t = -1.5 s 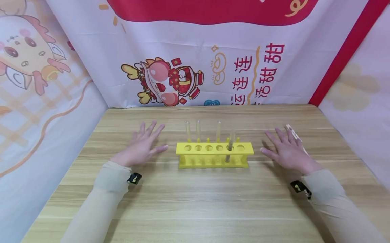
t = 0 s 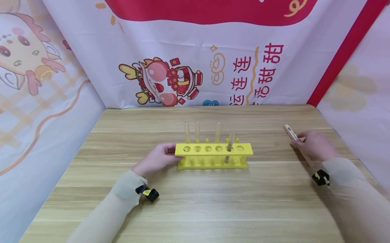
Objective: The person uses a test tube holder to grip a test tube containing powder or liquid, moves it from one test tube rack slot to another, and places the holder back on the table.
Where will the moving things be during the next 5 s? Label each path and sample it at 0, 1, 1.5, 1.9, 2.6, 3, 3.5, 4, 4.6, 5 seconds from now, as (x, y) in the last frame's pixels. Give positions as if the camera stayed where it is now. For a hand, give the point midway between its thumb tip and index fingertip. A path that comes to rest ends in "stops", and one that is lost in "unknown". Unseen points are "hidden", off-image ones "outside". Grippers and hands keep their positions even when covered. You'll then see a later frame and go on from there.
wooden test tube holder clamp: (297, 141) (298, 125) (291, 119) (275, 125) (254, 131) (251, 131) (250, 133) (248, 137) (247, 143) (246, 144)
right hand: (289, 141) (296, 129) (290, 128) (277, 134) (257, 137) (253, 137) (251, 138) (250, 143) (249, 148) (248, 150)

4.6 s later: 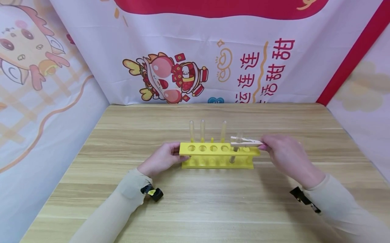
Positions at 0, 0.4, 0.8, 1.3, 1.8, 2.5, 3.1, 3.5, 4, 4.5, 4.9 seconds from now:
wooden test tube holder clamp: (254, 142) (253, 144) (253, 144) (254, 143) (257, 139) (261, 131) (266, 123) (272, 117) (278, 115) (281, 114) (282, 115)
glass test tube with gray powder: (236, 146) (237, 146) (236, 146) (237, 145) (239, 142) (243, 135) (247, 127) (252, 121) (256, 118) (260, 118) (261, 119)
right hand: (256, 148) (255, 150) (253, 147) (254, 146) (257, 142) (262, 136) (269, 128) (275, 122) (281, 120) (285, 119) (287, 121)

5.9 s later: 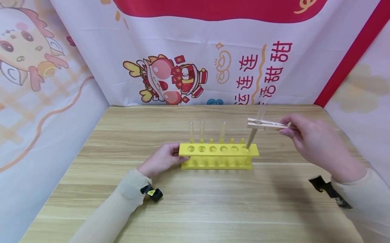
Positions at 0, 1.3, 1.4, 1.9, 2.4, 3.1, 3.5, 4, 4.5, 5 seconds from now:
wooden test tube holder clamp: (275, 126) (266, 139) (264, 139) (262, 143) (262, 145) (262, 144) (265, 142) (269, 133) (276, 123) (287, 110)
glass test tube with gray powder: (255, 129) (247, 142) (247, 143) (246, 146) stops
right hand: (277, 131) (267, 143) (265, 144) (264, 147) (263, 148) (264, 148) (267, 145) (272, 138) (279, 128) (288, 116)

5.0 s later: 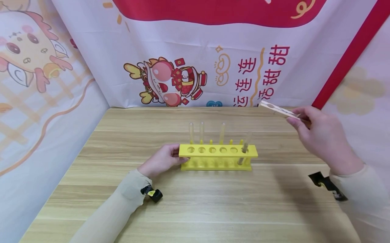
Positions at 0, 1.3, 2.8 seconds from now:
wooden test tube holder clamp: (285, 112) (301, 130) (297, 138)
right hand: (286, 118) (296, 135) (294, 138)

